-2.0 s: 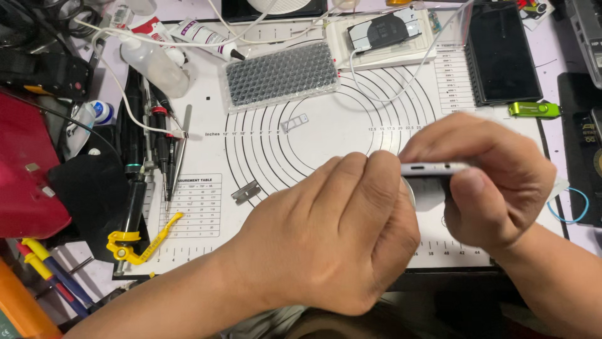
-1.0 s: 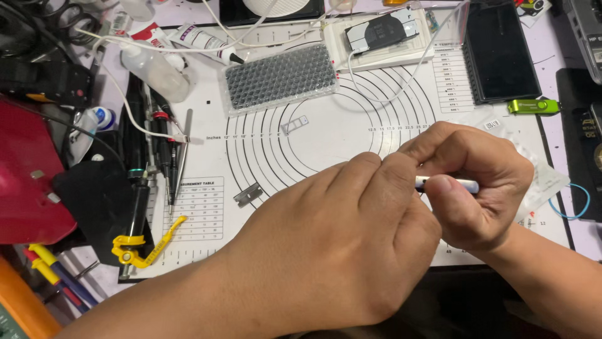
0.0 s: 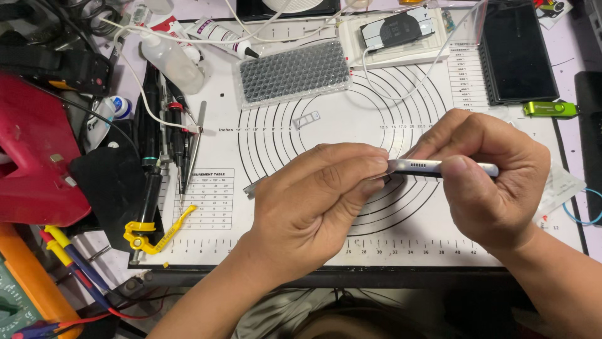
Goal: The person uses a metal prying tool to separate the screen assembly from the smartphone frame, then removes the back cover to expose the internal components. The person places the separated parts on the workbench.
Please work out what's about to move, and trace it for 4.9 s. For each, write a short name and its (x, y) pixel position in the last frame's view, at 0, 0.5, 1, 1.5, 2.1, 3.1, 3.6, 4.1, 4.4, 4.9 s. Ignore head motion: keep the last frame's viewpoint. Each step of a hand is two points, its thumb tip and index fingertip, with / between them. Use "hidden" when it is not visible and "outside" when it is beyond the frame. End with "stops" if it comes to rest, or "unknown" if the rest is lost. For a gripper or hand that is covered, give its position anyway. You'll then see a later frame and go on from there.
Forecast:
black smartphone screen assembly: (428, 176) (425, 169) (427, 173) (426, 161) (413, 156) (409, 143) (405, 143) (442, 141) (446, 145) (458, 137)
lavender phone back cover: (437, 168) (436, 160) (436, 163) (435, 147) (413, 135) (401, 108) (392, 135) (432, 137) (433, 137) (432, 122)
metal prying pick: (382, 175) (388, 169) (402, 182) (394, 157) (374, 161) (368, 142) (317, 169) (335, 181) (370, 165) (381, 161)
left hand: (381, 185)/(378, 171) (379, 180)/(379, 154) (386, 164)/(385, 153) (393, 163)/(392, 139) (380, 163)/(367, 148) (355, 181)/(365, 148) (321, 180)/(319, 176) (335, 194)/(334, 180) (365, 182)/(368, 171) (386, 170)/(378, 166)
right hand: (448, 161)/(442, 175) (452, 154)/(445, 173) (450, 162)/(441, 178) (445, 147)/(439, 158) (443, 143)/(396, 116) (432, 121)/(406, 99) (454, 122)/(437, 108) (552, 108)/(534, 85) (550, 110)/(530, 106) (530, 101)/(500, 78)

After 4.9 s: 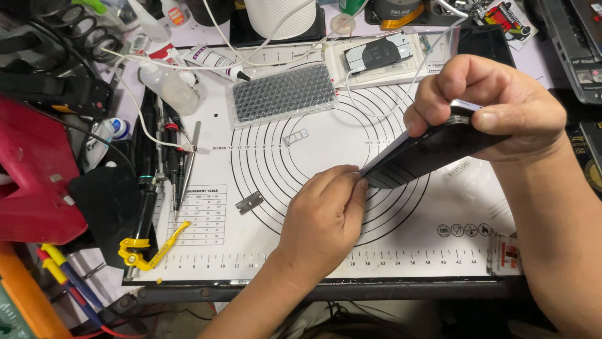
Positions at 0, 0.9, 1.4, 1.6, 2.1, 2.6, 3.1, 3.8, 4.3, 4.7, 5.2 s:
black smartphone screen assembly: (428, 153) (425, 148) (403, 149) (398, 151) (378, 155) (383, 136) (389, 133) (380, 144) (347, 152) (352, 166) (349, 162)
lavender phone back cover: (404, 139) (395, 135) (411, 166) (417, 177) (394, 163) (406, 129) (403, 116) (395, 125) (362, 149) (371, 163) (368, 162)
metal prying pick: (360, 176) hidden hidden hidden (289, 221) stops
left hand: (365, 185)/(358, 180) (349, 185)/(355, 179) (324, 205)/(305, 216) (338, 203)/(313, 162) (401, 145)/(390, 81) (408, 139)/(380, 83) (410, 155)/(382, 83) (386, 162)/(363, 99) (347, 188)/(344, 123) (345, 210)/(347, 145) (344, 207)/(336, 122)
right hand: (488, 120)/(460, 100) (471, 114)/(449, 100) (414, 107)/(409, 110) (409, 88)/(400, 89) (397, 39)/(371, 58) (422, 50)/(380, 54) (392, 166)/(411, 167) (331, 201)/(342, 183) (372, 230)/(364, 83) (346, 218)/(352, 103) (340, 214)/(354, 108)

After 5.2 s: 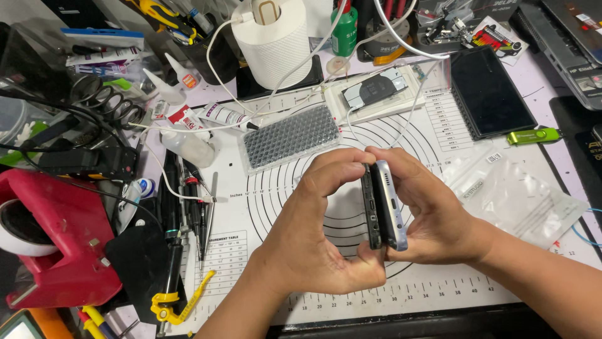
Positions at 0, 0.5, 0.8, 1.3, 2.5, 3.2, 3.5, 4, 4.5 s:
black smartphone screen assembly: (373, 205) (374, 208) (377, 212) (374, 204) (363, 190) (360, 175) (364, 172) (370, 182) (368, 179)
lavender phone back cover: (392, 204) (393, 207) (401, 210) (402, 204) (385, 187) (386, 172) (388, 169) (386, 174) (382, 171)
left hand: (374, 250)/(356, 175) (376, 249)/(356, 177) (377, 255)/(359, 190) (382, 255)/(354, 174) (382, 239)/(350, 158) (375, 215)/(345, 144) (380, 200)/(351, 136) (376, 167)/(359, 120) (366, 157)/(350, 113)
right hand: (371, 257)/(370, 152) (368, 254)/(377, 161) (378, 265)/(381, 162) (384, 255)/(381, 161) (367, 247)/(369, 159) (373, 235)/(358, 145) (375, 224)/(359, 136) (372, 195)/(351, 133) (372, 191)/(350, 138)

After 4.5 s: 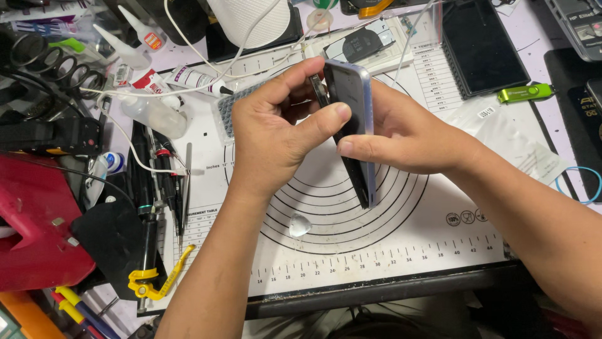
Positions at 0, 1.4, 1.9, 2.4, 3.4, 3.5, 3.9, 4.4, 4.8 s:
black smartphone screen assembly: (344, 137) (305, 116) (291, 111) (300, 123) (290, 122) (289, 121) (292, 122) (340, 145) (338, 135)
lavender phone back cover: (359, 127) (314, 98) (322, 105) (310, 106) (291, 105) (290, 105) (292, 105) (358, 134) (365, 134)
left hand: (341, 112)/(324, 63) (296, 77)/(254, 43) (315, 97)/(250, 60) (290, 90)/(240, 55) (254, 79)/(259, 78) (253, 79)/(260, 80) (251, 79)/(261, 83) (348, 163)/(334, 87) (352, 184)/(340, 92)
right hand: (348, 149)/(325, 93) (361, 173)/(324, 131) (352, 172)/(323, 141) (347, 166)/(316, 130) (335, 161)/(317, 123) (334, 161)/(315, 122) (337, 164)/(317, 122) (354, 196)/(350, 68) (355, 202)/(340, 82)

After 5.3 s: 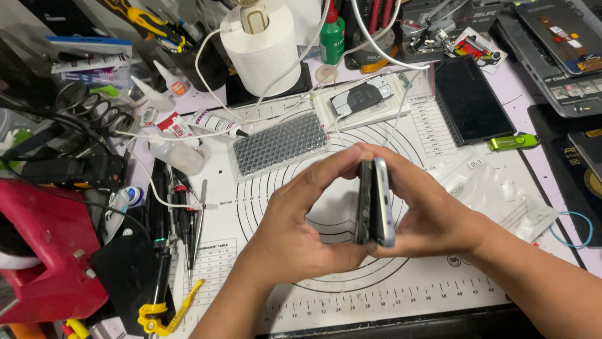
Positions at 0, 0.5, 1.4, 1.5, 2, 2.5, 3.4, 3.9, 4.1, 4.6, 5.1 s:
black smartphone screen assembly: (364, 202) (360, 191) (348, 166) (351, 169) (360, 179) (375, 186) (357, 164) (358, 164) (356, 164) (356, 166) (355, 170)
lavender phone back cover: (384, 202) (366, 190) (376, 166) (380, 167) (386, 186) (398, 193) (373, 166) stops
left hand: (366, 251)/(357, 158) (358, 251)/(362, 164) (371, 229)/(329, 142) (375, 232)/(330, 146) (369, 244)/(346, 156) (367, 258)/(354, 169) (364, 236)/(345, 142) (362, 237)/(349, 143) (360, 238)/(351, 143) (354, 240)/(351, 144) (347, 246)/(353, 149)
right hand: (362, 250)/(359, 150) (355, 213)/(354, 224) (370, 187)/(389, 101) (374, 181)/(389, 98) (393, 159)/(386, 125) (416, 147)/(403, 138) (364, 220)/(340, 174) (364, 223)/(341, 176) (361, 223)/(339, 176) (361, 226)/(343, 177) (356, 231)/(344, 175)

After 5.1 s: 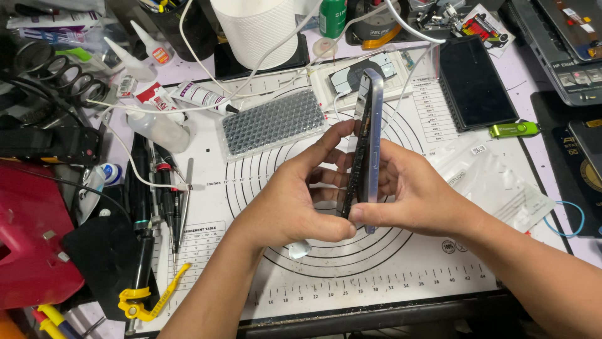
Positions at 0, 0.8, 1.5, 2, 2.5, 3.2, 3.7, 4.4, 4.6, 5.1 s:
black smartphone screen assembly: (356, 151) (348, 158) (350, 144) (352, 141) (346, 136) (349, 126) (319, 144) (347, 159) (362, 163) (364, 191)
lavender phone back cover: (373, 151) (364, 152) (373, 148) (377, 144) (376, 140) (378, 133) (349, 140) (306, 195) (311, 201) (319, 192)
left hand: (346, 230)/(354, 128) (344, 229)/(351, 127) (357, 224)/(346, 124) (359, 219)/(341, 122) (352, 212)/(339, 121) (351, 204)/(331, 113) (337, 195)/(346, 123) (258, 147)/(334, 136) (260, 142)/(336, 142) (279, 155)/(354, 147)
right hand: (355, 214)/(343, 156) (353, 214)/(347, 163) (368, 196)/(344, 163) (372, 191)/(350, 165) (375, 186)/(353, 163) (377, 182)/(360, 141) (342, 182)/(364, 137) (366, 259)/(330, 198) (345, 224)/(329, 179) (334, 218)/(335, 143)

